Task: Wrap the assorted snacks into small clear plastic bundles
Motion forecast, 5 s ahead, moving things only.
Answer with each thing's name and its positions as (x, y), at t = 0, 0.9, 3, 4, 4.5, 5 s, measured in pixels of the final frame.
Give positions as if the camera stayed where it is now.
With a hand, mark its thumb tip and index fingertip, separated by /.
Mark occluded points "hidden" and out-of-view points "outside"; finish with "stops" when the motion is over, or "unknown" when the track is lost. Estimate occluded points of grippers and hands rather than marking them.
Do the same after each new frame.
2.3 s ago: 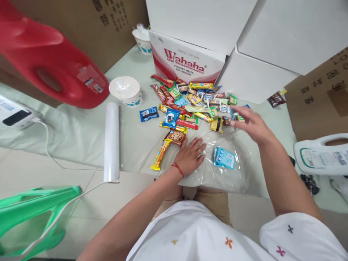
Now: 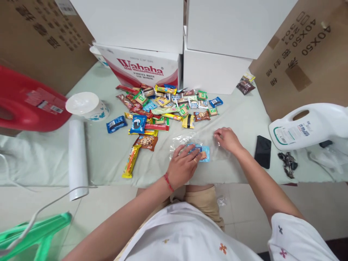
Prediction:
light blue snack packets: (200, 154) (195, 153) (198, 165) (195, 155) (194, 153) (194, 159)
smooth clear plastic sheet: (197, 149) (188, 149) (198, 166) (195, 156) (194, 154) (194, 160)
left hand: (195, 162)/(204, 157) (194, 158)/(199, 156) (201, 154)/(205, 154) (200, 165)/(205, 161) (179, 158)/(185, 154) (186, 157)/(193, 153)
right hand: (216, 135)/(214, 135) (201, 158)/(193, 156) (205, 170)/(195, 163) (203, 154)/(203, 159) (190, 160)/(190, 148) (207, 172)/(197, 160)

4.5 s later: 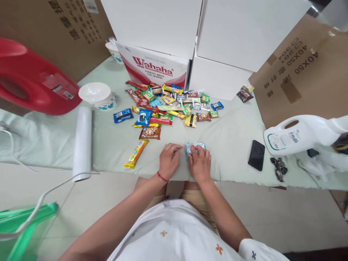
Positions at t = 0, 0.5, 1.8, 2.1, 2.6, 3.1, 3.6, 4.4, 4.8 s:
light blue snack packets: (195, 149) (195, 153) (243, 90) stops
smooth clear plastic sheet: (195, 149) (195, 153) (243, 90) stops
white paper bowl: (97, 96) (97, 96) (97, 96) (96, 94) (144, 95) (211, 132) (198, 93) (200, 167) (206, 171)
left hand: (181, 151)/(187, 149) (187, 152)/(193, 149) (154, 144)/(154, 143) (102, 107)/(100, 106) (142, 112)/(143, 112) (193, 149)/(197, 142) (159, 158)/(160, 157) (189, 165)/(193, 165) (191, 170)/(192, 169)
right hand: (190, 155)/(191, 145) (205, 167)/(198, 154) (250, 104)/(251, 108) (214, 141)/(213, 141) (211, 143)/(209, 141) (226, 131)/(216, 123) (198, 97)/(213, 75) (221, 160)/(212, 154) (217, 184)/(211, 183)

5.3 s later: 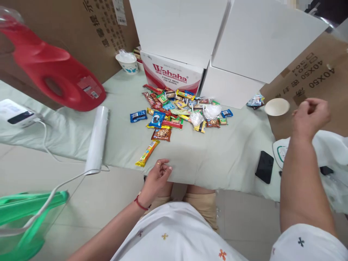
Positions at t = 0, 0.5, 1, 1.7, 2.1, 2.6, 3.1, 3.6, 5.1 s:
crumpled clear plastic sheet: (212, 112) (208, 120) (203, 132) (189, 160) (185, 163) (183, 149) (190, 150) (197, 152) (196, 165)
left hand: (173, 168)/(170, 163) (168, 170)/(168, 172) (180, 162)/(178, 161) (184, 158)/(185, 163) (183, 158)/(182, 162) (177, 143)/(175, 147) (174, 142)/(172, 147) (198, 155)/(195, 159) (185, 156)/(181, 163)

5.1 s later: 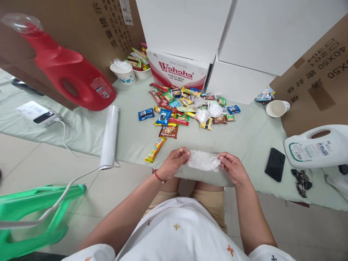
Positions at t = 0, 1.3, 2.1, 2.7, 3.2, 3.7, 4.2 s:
crumpled clear plastic sheet: (204, 160) (198, 156) (202, 158) (202, 157) (198, 156) (195, 152) (194, 151)
left hand: (192, 152)/(188, 159) (183, 147)/(178, 148) (193, 134)/(189, 139) (189, 134)/(187, 140) (183, 134)/(181, 135) (217, 171)/(210, 164) (206, 163)/(207, 167)
right hand: (220, 155)/(217, 156) (208, 157)/(207, 157) (222, 165)/(221, 165) (230, 159)/(217, 160) (216, 165)/(214, 165) (214, 169)/(212, 159) (219, 156)/(212, 159)

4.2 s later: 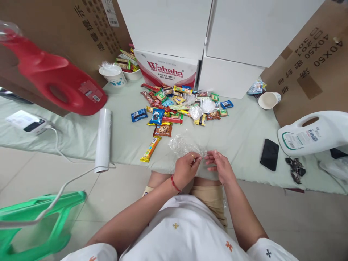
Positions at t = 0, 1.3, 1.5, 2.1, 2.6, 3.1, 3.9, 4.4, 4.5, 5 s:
crumpled clear plastic sheet: (188, 147) (194, 155) (195, 158) (190, 156) (199, 161) (197, 150) (201, 150) (195, 156) stops
red snack bar: (173, 120) (173, 120) (173, 120) (173, 120) (173, 120) (173, 120) (173, 120) (173, 120) (173, 120) (178, 133)
thin yellow snack bar: (184, 112) (184, 112) (184, 112) (184, 112) (184, 112) (184, 112) (184, 112) (182, 110) (186, 107) (172, 116)
left hand: (201, 158)/(202, 162) (176, 141)/(175, 151) (182, 146)/(182, 154) (159, 143)/(163, 151) (191, 142)/(184, 150) (167, 126)/(168, 131) (179, 154)/(180, 144) (183, 152)/(186, 142) stops
right hand: (212, 150)/(207, 154) (216, 158)/(215, 156) (202, 145)/(203, 139) (208, 141)/(210, 145) (212, 142)/(212, 145) (222, 139)/(224, 142) (226, 133)/(225, 136) (190, 113)/(190, 111) (190, 113)/(192, 111) (180, 115)/(180, 115)

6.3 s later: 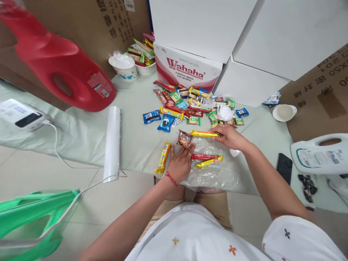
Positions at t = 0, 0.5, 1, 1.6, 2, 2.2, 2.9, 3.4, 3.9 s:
small folded plastic wad: (235, 152) (235, 152) (243, 123) (237, 114) stops
long yellow-orange snack bar: (163, 158) (163, 158) (163, 158) (163, 158) (162, 160) (154, 159) (204, 155) (209, 154) (208, 154)
thin yellow snack bar: (206, 134) (205, 152) (208, 149) (202, 151) hidden hidden hidden (210, 159) (210, 160)
brown snack packet: (184, 139) (184, 139) (184, 139) (184, 139) (184, 139) (184, 139) (184, 139) (206, 124) hidden
left hand: (191, 157)/(196, 144) (192, 154)/(193, 141) (198, 159)/(198, 146) (196, 159)/(196, 151) (195, 159)/(194, 153) (195, 160)/(193, 154) (194, 165)/(195, 154) (203, 168)/(207, 158) (203, 168)/(205, 157)
right hand: (212, 138)/(208, 134) (222, 150)/(217, 145) (248, 122)/(248, 119) (211, 163)/(206, 158) (172, 149)/(165, 153) (161, 148)/(160, 152) (208, 155)/(204, 151) (202, 130)/(208, 127) (175, 118)/(176, 110)

